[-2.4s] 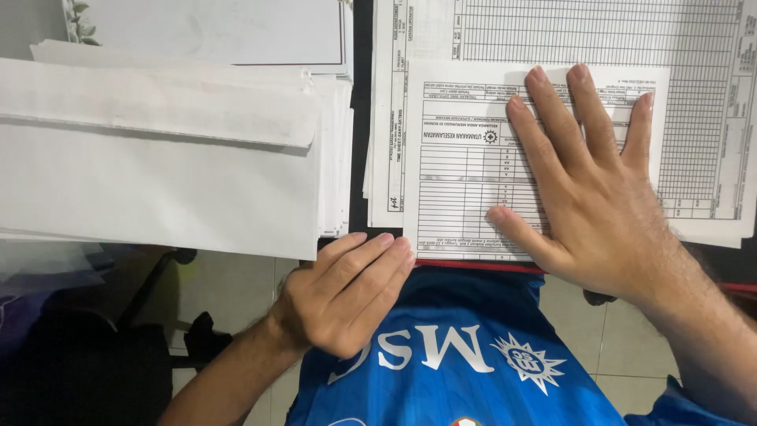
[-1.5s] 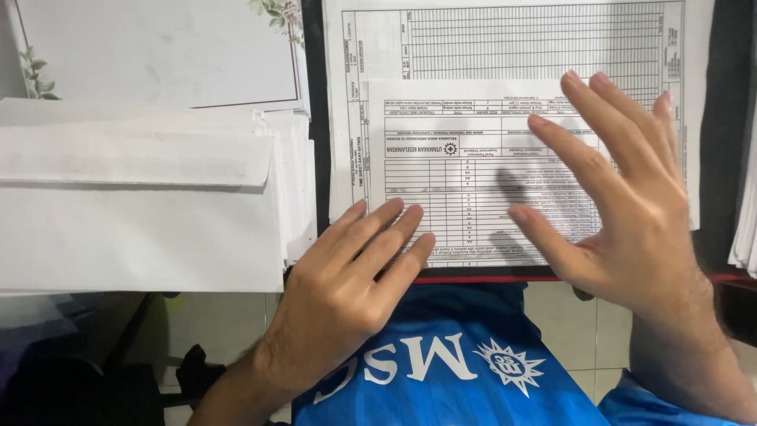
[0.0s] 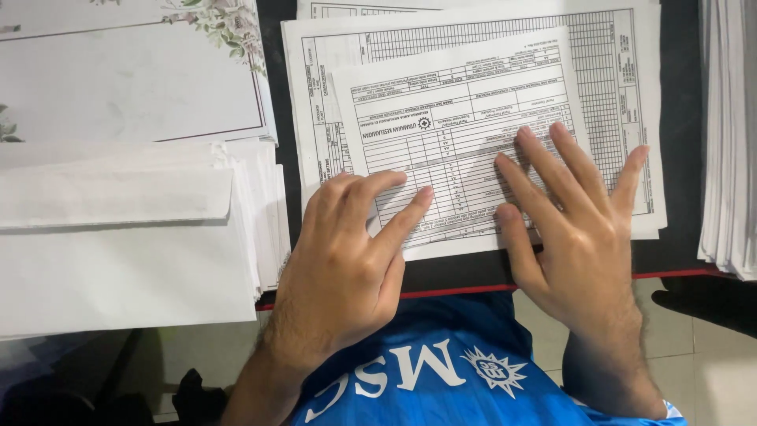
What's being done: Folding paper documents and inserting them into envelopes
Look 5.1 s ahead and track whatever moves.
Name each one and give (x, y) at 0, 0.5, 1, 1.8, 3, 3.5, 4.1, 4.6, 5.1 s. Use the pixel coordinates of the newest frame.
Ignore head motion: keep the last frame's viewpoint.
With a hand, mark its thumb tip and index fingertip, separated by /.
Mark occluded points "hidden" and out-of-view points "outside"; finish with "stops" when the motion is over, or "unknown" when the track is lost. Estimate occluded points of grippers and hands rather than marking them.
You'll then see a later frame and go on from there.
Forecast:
white printed checklist form: (464, 144) (476, 128) (467, 129) (469, 130) (456, 137) (488, 132) (474, 123) (462, 128) (463, 119)
left hand: (395, 239)/(427, 185) (397, 242)/(428, 190) (398, 248)/(429, 190) (400, 248)/(432, 189) (413, 186)/(397, 94) (400, 164)/(432, 103) (464, 202)/(481, 184) (474, 219)/(458, 196) (462, 220)/(496, 190)
right hand: (501, 206)/(498, 160) (428, 275)/(420, 240) (604, 199)/(607, 203) (555, 165)/(563, 159) (537, 175)/(552, 110) (575, 159)/(656, 54) (584, 157)/(585, 132) (624, 187)/(570, 160) (556, 182)/(557, 159)

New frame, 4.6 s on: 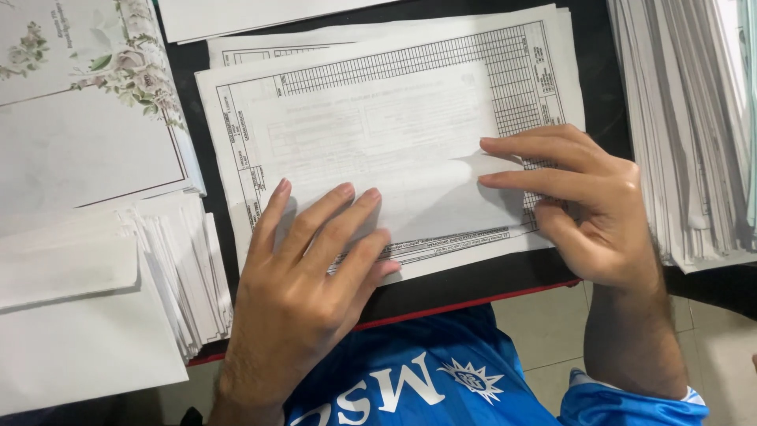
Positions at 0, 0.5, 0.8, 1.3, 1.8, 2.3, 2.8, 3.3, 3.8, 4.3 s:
white printed checklist form: (378, 166) (381, 154) (382, 151) (383, 149) (382, 150) (389, 156) (394, 157) (392, 156) (383, 157) (379, 155)
left hand: (399, 255)/(380, 234) (395, 254)/(419, 224) (421, 247)/(433, 237) (424, 244)/(432, 239) (424, 250)/(433, 238) (443, 312)/(411, 237) (440, 318)/(393, 240) (438, 318)/(393, 242) (431, 307)/(399, 243) (431, 301)/(403, 242)
right hand: (544, 206)/(489, 185) (483, 205)/(479, 184) (482, 207)/(474, 189) (483, 220)/(475, 193) (482, 221)/(473, 193) (478, 218)/(472, 215) (489, 219)/(477, 211) (487, 216)/(475, 211) (487, 223)/(442, 191) (487, 229)/(381, 176)

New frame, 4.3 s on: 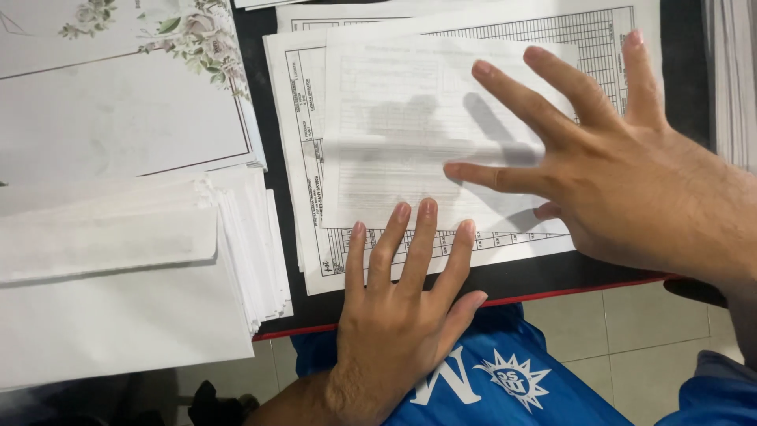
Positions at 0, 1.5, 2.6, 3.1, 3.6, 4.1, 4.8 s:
white printed checklist form: (447, 135) (446, 134) (446, 133) (435, 139) (433, 132) (426, 134) (441, 140)
left hand: (490, 290)/(471, 226) (485, 297)/(459, 229) (479, 296)/(461, 230) (479, 291)/(465, 252) (477, 291)/(458, 245) stops
right hand: (553, 219)/(453, 156) (547, 213)/(501, 119) (549, 213)/(523, 121) (446, 255)/(386, 195) (400, 233)/(338, 170) (359, 227)/(309, 143) (365, 216)/(322, 139)

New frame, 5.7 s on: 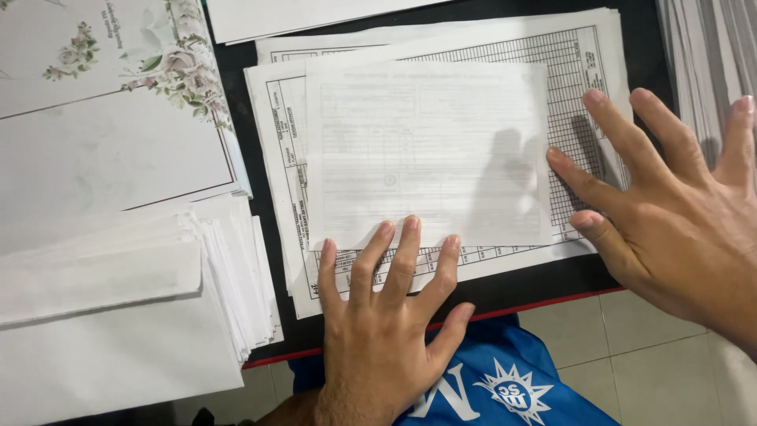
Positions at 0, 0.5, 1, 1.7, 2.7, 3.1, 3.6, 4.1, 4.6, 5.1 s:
white printed checklist form: (428, 154) (434, 151) (434, 155) (437, 154) (437, 192) (433, 239) (517, 201) (506, 269) (476, 287) (493, 315)
left hand: (472, 304)/(454, 246) (471, 303)/(451, 238) (388, 221)/(360, 157) (393, 222)/(362, 157) (446, 351)/(446, 253) (414, 327)/(424, 306) (392, 278)/(366, 253) (442, 322)/(437, 204) (445, 300)/(412, 199) (441, 338)/(453, 259)
right hand: (564, 224)/(559, 157) (469, 235)/(446, 173) (465, 239)/(447, 174) (532, 242)/(538, 161) (566, 242)/(570, 151) (637, 262)/(588, 152) (612, 247)/(640, 162) (580, 289)/(556, 173) (501, 321)/(569, 192) (522, 270)/(583, 164)

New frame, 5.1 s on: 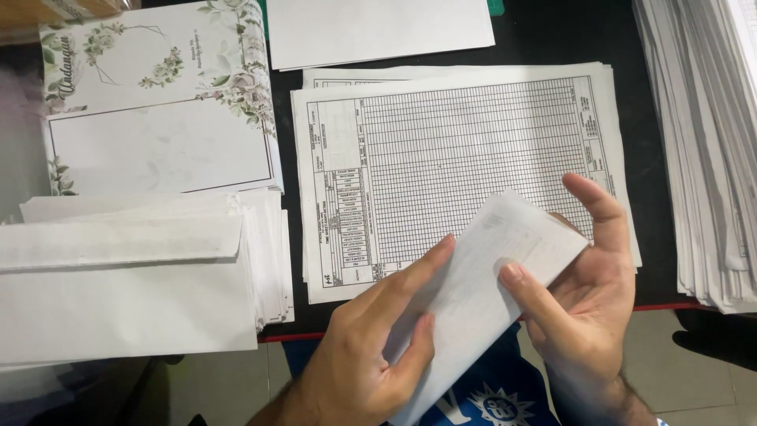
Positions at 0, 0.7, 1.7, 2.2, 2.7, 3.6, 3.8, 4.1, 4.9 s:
white printed checklist form: (479, 302) (474, 312) (461, 317) (484, 280) (506, 241) (488, 234) (474, 230) (467, 221) (452, 217)
left hand: (432, 318)/(447, 246) (428, 320)/(445, 266) (419, 321)/(434, 268) (412, 311)/(424, 268) (414, 254)/(417, 222) (405, 237)/(410, 210) (398, 230)/(404, 198) (388, 217)/(401, 189) (407, 263)/(404, 198)
right hand: (508, 266)/(565, 182) (513, 246)/(525, 228) (501, 240)/(510, 231) (571, 196)/(582, 188) (616, 179)/(629, 172) (600, 196)/(573, 176) (579, 187)/(540, 177) (567, 191)/(526, 177) (504, 227)/(513, 187)

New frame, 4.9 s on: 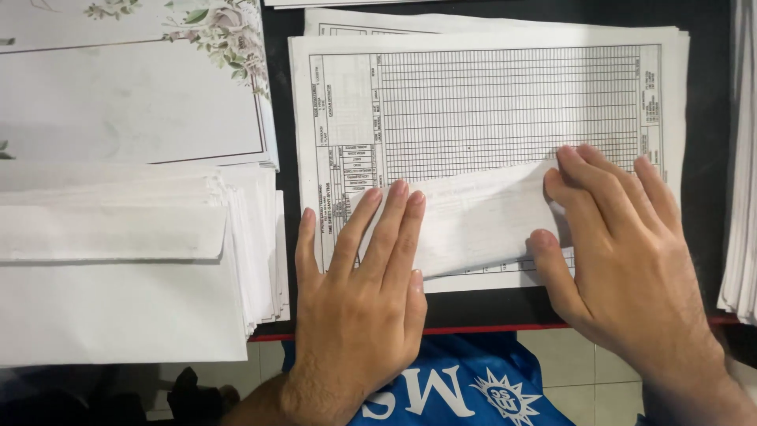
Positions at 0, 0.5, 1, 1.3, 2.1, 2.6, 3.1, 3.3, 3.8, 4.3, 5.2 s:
white printed checklist form: (475, 219) (467, 220) (478, 223) (471, 226) (461, 234) (468, 226) (477, 225) (470, 220) (498, 217) (495, 229) (474, 224)
left hand: (418, 271)/(420, 195) (411, 273)/(415, 207) (379, 271)/(412, 205) (375, 288)/(406, 209) (375, 293)/(406, 215) (369, 292)/(408, 211) (369, 293)/(411, 211) (367, 290)/(411, 210) (377, 292)/(413, 212) (378, 286)/(416, 213) (374, 302)/(396, 269)
right hand: (536, 235)/(549, 186) (489, 261)/(506, 184) (419, 261)/(515, 183) (392, 274)/(540, 218) (386, 271)/(530, 257) (471, 257)/(570, 240) (546, 241)/(576, 174) (579, 238)/(600, 156) (407, 304)/(402, 213) (476, 266)/(459, 193) (492, 265)/(482, 190)

